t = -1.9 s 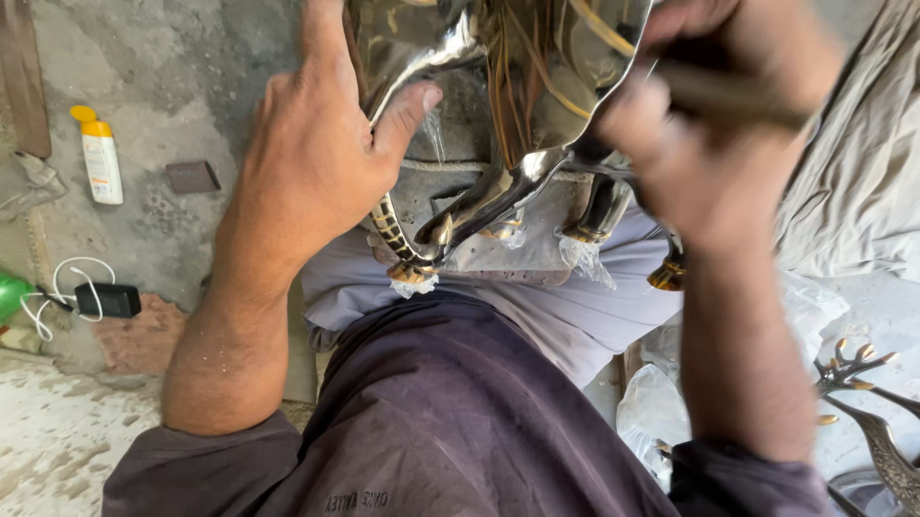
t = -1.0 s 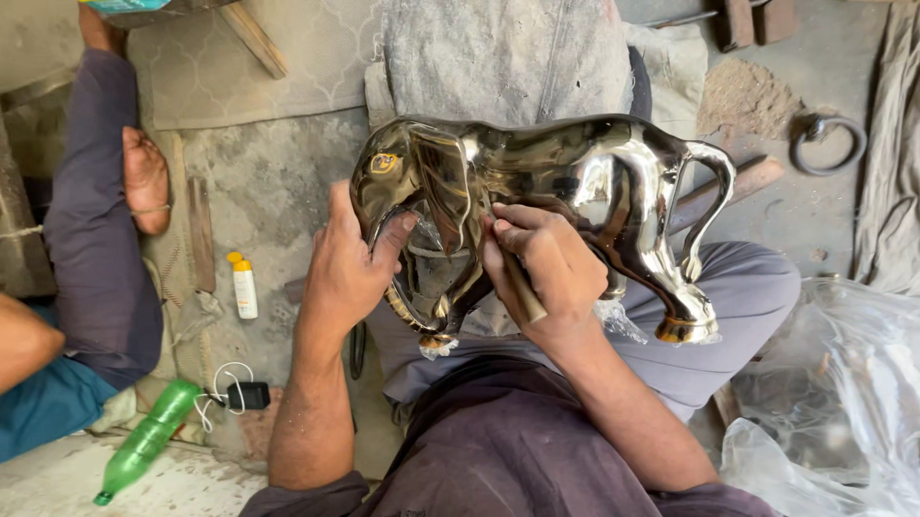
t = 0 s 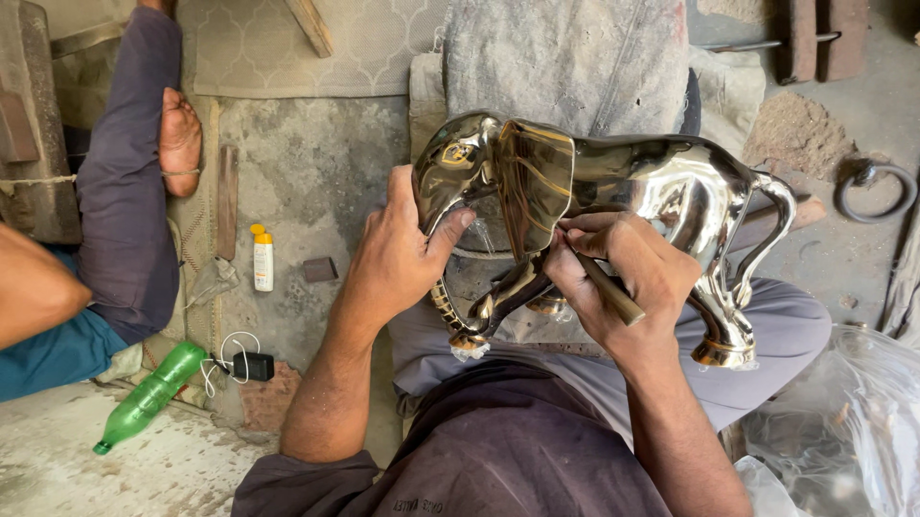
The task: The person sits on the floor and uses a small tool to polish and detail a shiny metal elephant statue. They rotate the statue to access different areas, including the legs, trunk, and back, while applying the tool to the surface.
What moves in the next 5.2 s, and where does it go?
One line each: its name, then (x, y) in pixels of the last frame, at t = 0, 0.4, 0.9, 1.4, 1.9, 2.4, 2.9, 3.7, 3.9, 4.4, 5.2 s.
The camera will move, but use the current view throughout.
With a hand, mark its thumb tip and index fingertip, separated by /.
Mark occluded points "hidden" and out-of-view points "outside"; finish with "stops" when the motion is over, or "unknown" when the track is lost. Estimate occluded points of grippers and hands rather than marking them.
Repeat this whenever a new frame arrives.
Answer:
shiny metal elephant statue: (592, 187) (595, 191) (600, 199) (567, 209) (536, 208) (540, 211) (547, 209) (559, 217) (566, 215) (572, 211) (576, 220)
wooden-handled metal-tipped tool: (599, 279) (597, 288) (628, 287) (614, 297) (604, 309) (588, 336) (571, 356) (556, 368) (557, 370) (620, 324) (600, 332)
left hand: (469, 213)/(425, 174) (470, 213)/(424, 174) (475, 215)/(423, 131) (471, 221)/(407, 151) (468, 217)/(400, 141) (473, 212)/(405, 140) (476, 211)/(409, 141) (480, 211)/(418, 151) (477, 211)/(417, 150) (445, 237)/(398, 163) (447, 245)/(395, 181)
right hand: (557, 238)/(589, 252) (551, 253)/(582, 261) (580, 270)/(599, 256) (568, 260)/(587, 268) (567, 275)/(581, 286) (567, 296)/(576, 310) (549, 312)/(558, 324) (533, 328)/(539, 341) (535, 334)/(540, 345) (593, 301)/(604, 295) (577, 307)/(589, 309)

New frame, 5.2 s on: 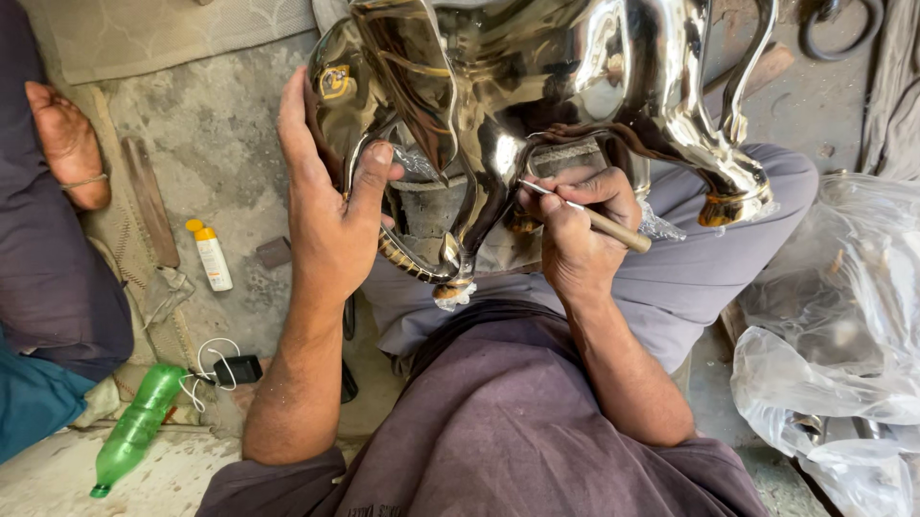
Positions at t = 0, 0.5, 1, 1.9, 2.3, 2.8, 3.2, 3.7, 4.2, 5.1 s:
shiny metal elephant statue: (532, 79) (532, 83) (526, 84) (518, 92) (520, 90) (522, 77) (526, 72) (531, 80) (530, 81) (515, 54)
wooden-handled metal-tipped tool: (586, 215) (559, 258) (542, 277) (542, 267) (544, 275) (602, 204) (605, 191) (589, 226) (554, 270) (584, 164)
left hand: (383, 146)/(299, 80) (386, 143)/(300, 78) (389, 142)/(297, 78) (394, 141)/(298, 75) (386, 140)/(295, 72) (389, 141)/(298, 65) (391, 141)/(296, 76) (397, 135)/(304, 69) (400, 139)/(301, 71) (395, 132)/(289, 63)
right hand: (554, 194)/(568, 193) (526, 223)/(541, 225) (507, 255)/(520, 258) (490, 258)/(503, 249) (496, 260)/(509, 260) (568, 182)/(580, 187) (569, 168)/(583, 165) (559, 199)/(573, 204) (520, 242)/(535, 245) (528, 129)/(544, 133)

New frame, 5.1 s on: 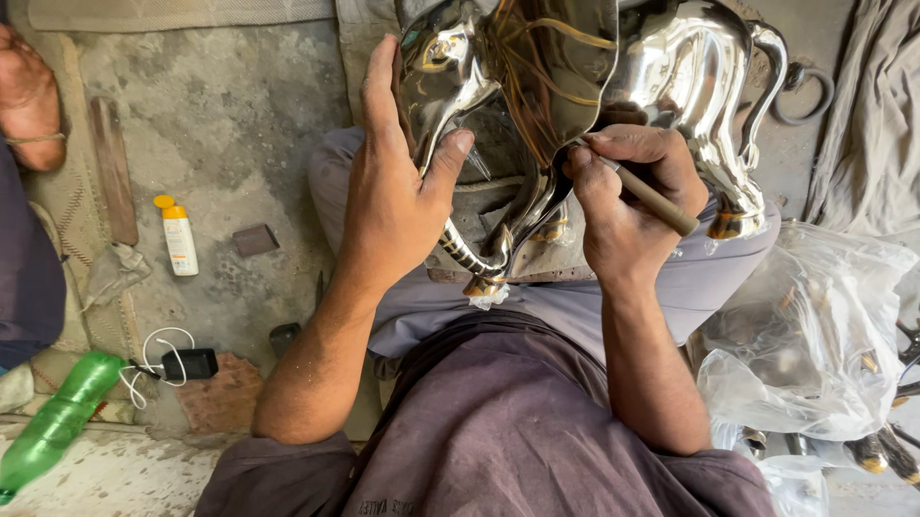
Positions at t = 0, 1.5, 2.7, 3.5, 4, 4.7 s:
shiny metal elephant statue: (597, 79) (587, 88) (583, 89) (586, 95) (590, 98) (597, 95)
wooden-handled metal-tipped tool: (637, 185) (643, 201) (620, 240) (585, 274) (588, 277) (567, 290)
left hand: (465, 133)/(379, 50) (473, 134)/(386, 49) (465, 126)/(390, 47) (465, 129)/(390, 52) (464, 127)/(395, 50) (466, 123)/(394, 27)
right hand: (590, 148)/(602, 153) (605, 176)/(611, 184) (586, 202)/(600, 215) (548, 241)/(565, 249) (547, 247)/(564, 257) (529, 247)/(549, 257)

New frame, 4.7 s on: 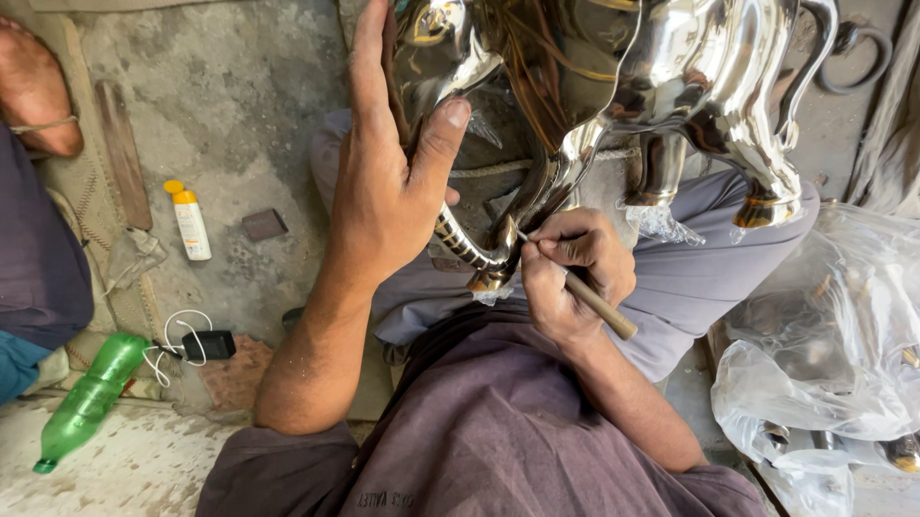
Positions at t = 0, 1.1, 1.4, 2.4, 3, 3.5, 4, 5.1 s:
shiny metal elephant statue: (611, 69) (616, 68) (608, 76) (563, 214) (483, 245) (477, 246) (472, 247) (470, 232)
wooden-handled metal-tipped tool: (576, 286) outside (910, 65) outside (662, 123) (641, 120) (658, 126) (645, 249)
left hand: (458, 106)/outside (464, 113)/outside (462, 114)/(371, 2) (328, 20)/(422, 7) outside/(472, 3) outside/(473, 7) outside/(460, 7) outside/(455, 24)
right hand: (536, 238)/(557, 250) outside outside/(843, 15) outside (551, 139)/(576, 121) (532, 130)/(555, 119) (541, 134)/(566, 142) (572, 188)/(596, 205)

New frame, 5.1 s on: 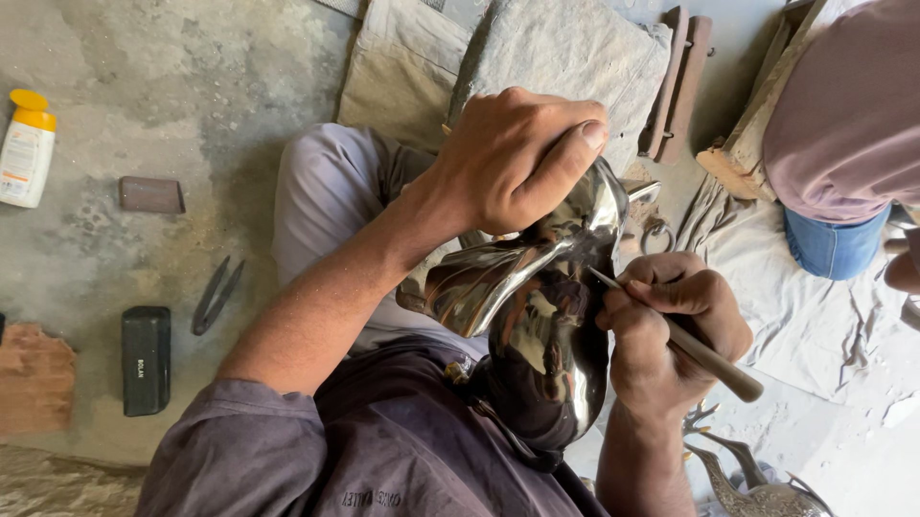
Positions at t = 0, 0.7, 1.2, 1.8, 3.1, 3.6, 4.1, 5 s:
shiny metal elephant statue: (549, 294) (537, 305) (537, 294) (612, 249) (634, 257) (630, 260) (658, 225) (662, 233)
wooden-handled metal-tipped tool: (676, 335) (646, 370) (634, 385) (672, 389) (652, 353) (638, 365) (680, 330) (637, 321)
left hand: (591, 131)/(579, 163) (591, 131)/(595, 139) (606, 127)/(610, 129) (582, 91)/(584, 89) (578, 130)/(558, 141) (583, 131)/(568, 131) (634, 139)/(560, 110) (629, 132)/(574, 96)
right hand: (636, 289)/(644, 302) (608, 321)/(629, 335) (589, 319)/(616, 346) (625, 332)/(643, 342) (625, 299)/(646, 311) (611, 303)/(633, 308) (666, 261)/(674, 269) (617, 257)/(640, 282)

